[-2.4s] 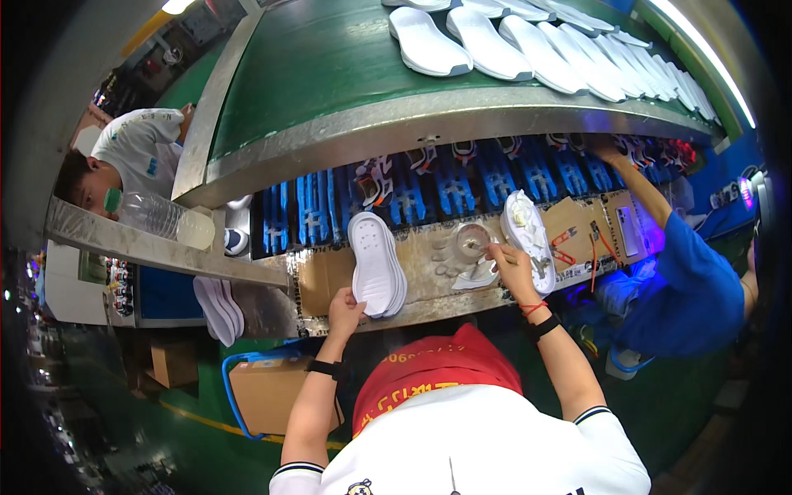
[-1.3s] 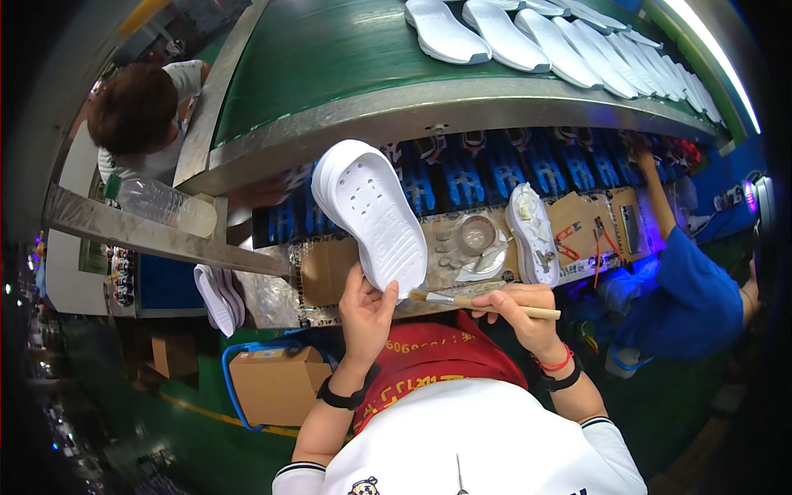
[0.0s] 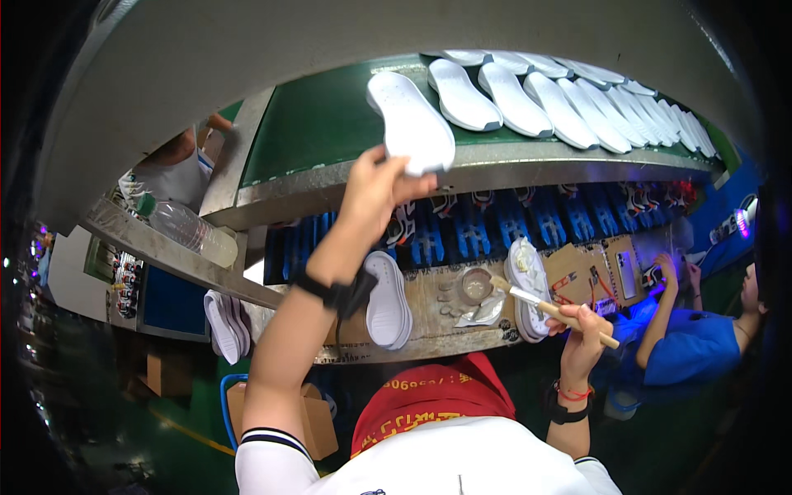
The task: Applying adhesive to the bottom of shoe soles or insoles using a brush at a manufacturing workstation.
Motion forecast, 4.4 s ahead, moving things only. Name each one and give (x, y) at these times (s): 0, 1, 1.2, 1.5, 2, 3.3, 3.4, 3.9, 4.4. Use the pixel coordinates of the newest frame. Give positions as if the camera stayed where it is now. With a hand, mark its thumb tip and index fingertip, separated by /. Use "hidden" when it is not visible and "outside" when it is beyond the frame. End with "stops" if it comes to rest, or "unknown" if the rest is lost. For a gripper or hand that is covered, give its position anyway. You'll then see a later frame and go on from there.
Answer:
wooden-handled glue brush: (554, 312) (485, 341) (470, 348) (475, 348) (480, 343) (493, 328) (480, 329) (449, 339) (459, 342)
white shoe sole: (411, 121) (415, 84) stops
white shoe sole: (386, 298) (363, 289) (368, 278) (376, 275) (382, 275) (372, 78) stops
white shoe sole: (222, 325) (222, 325) (222, 325) (222, 325) (222, 325) (222, 325) (222, 325) (232, 329) (314, 327)
left hand: (407, 156)/(408, 151) (380, 333)/(374, 314) (389, 332)/(380, 310) (391, 333)/(382, 310) (393, 333)/(384, 312) (256, 336)/(249, 352) (236, 350)/(239, 367) (252, 355)/(254, 353) (323, 365)/(322, 357)
right hand: (586, 309)/(562, 308) (502, 330)/(484, 335) (483, 337)/(468, 344) (476, 337)/(464, 343) (483, 330)/(471, 339) (516, 316)/(498, 323) (507, 317)/(490, 326) (463, 325)/(451, 335) (472, 329)/(459, 338)

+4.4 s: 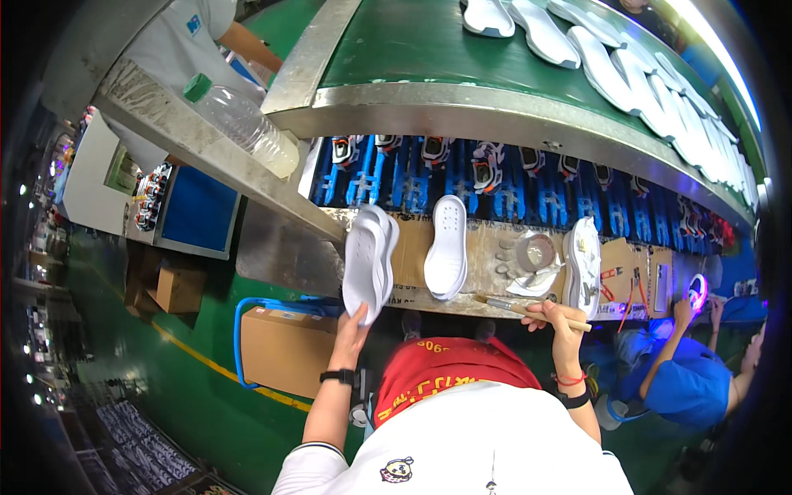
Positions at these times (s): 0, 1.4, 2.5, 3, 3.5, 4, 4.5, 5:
wooden-handled glue brush: (532, 313) (524, 322) (579, 300) (603, 306) (592, 303) (557, 280) (551, 262) (561, 261)
white shoe sole: (365, 264) (444, 219) (470, 175) (519, 69) (550, 62) stops
white shoe sole: hidden (373, 238) (373, 238) (373, 238) (373, 238) (356, 236) (353, 232) (373, 240)
left hand: (363, 306)/(362, 296) (444, 290)/(435, 270) (477, 248)/(453, 200) (523, 90)/(521, 79) (495, 181)/(458, 137) (364, 275)/(320, 248) (345, 260)/(345, 260) (399, 284)/(397, 256)
right hand: (550, 303)/(533, 309) (539, 313)/(525, 319) (604, 299)/(584, 301) (632, 310)/(610, 305) (619, 305)/(597, 299) (570, 277)/(558, 277) (552, 254)/(544, 258) (570, 252)/(560, 256)

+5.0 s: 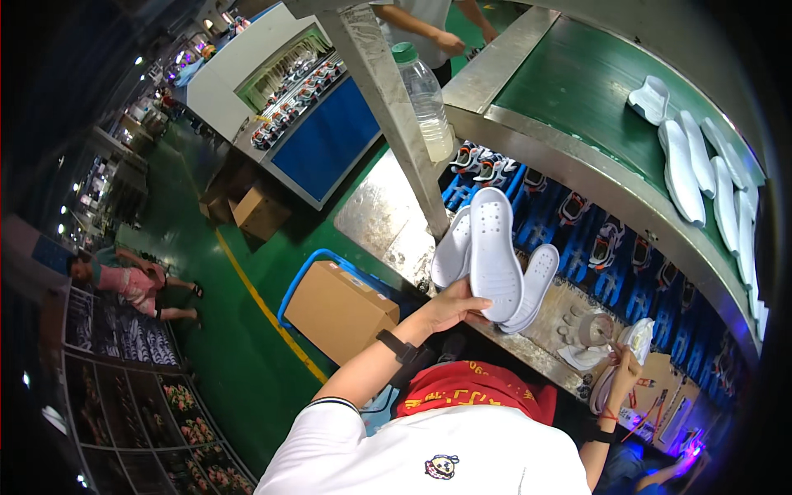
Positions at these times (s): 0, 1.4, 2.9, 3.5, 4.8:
wooden-handled glue brush: (616, 351) (594, 363) (605, 387) (606, 386) (605, 398)
white shoe sole: (494, 254) (565, 252) (660, 138) stops
white shoe sole: (453, 246) (453, 246) (523, 276) (564, 276) (629, 292)
left hand: (490, 302)/(496, 278) (538, 311)/(539, 286) (488, 287)/(490, 278) (519, 303)/(526, 290) (566, 334)/(571, 306)
right hand: (627, 347)/(617, 346) (606, 363)/(594, 362) (614, 383)/(603, 375) (614, 380)/(600, 376) (616, 398)/(604, 394)

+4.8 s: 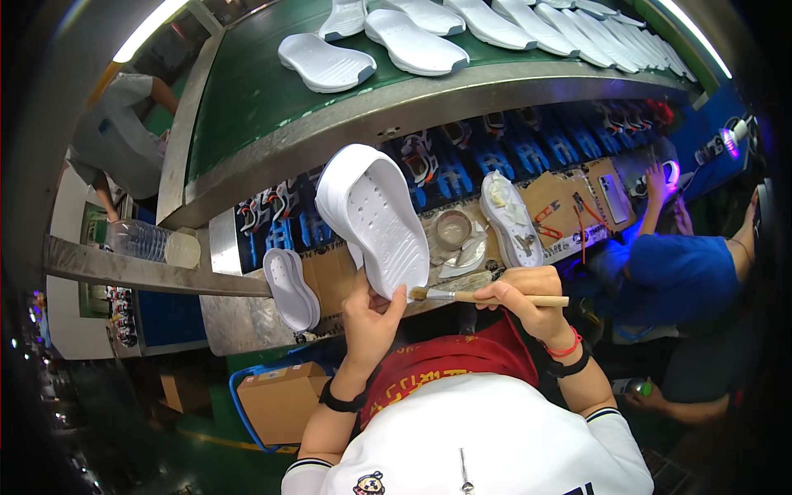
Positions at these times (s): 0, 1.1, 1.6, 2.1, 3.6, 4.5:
wooden-handled glue brush: (490, 297) (528, 278) (530, 290) (510, 290) (490, 288) (488, 290)
white shoe sole: (374, 220) (361, 191) (279, 62) (332, 16) stops
white shoe sole: (291, 288) (291, 288) (291, 288) (291, 288) (315, 264) (318, 265)
left hand: (401, 287)/(384, 261) (386, 267)/(358, 233) (235, 119)/(245, 110) (301, 240)/(292, 232) (342, 324)/(345, 310) (343, 323)/(346, 308)
right hand: (501, 286)/(486, 295) (548, 269)/(524, 274) (540, 280)/(520, 283) (515, 280)/(498, 284) (493, 278)/(475, 285) (494, 280)/(477, 285)

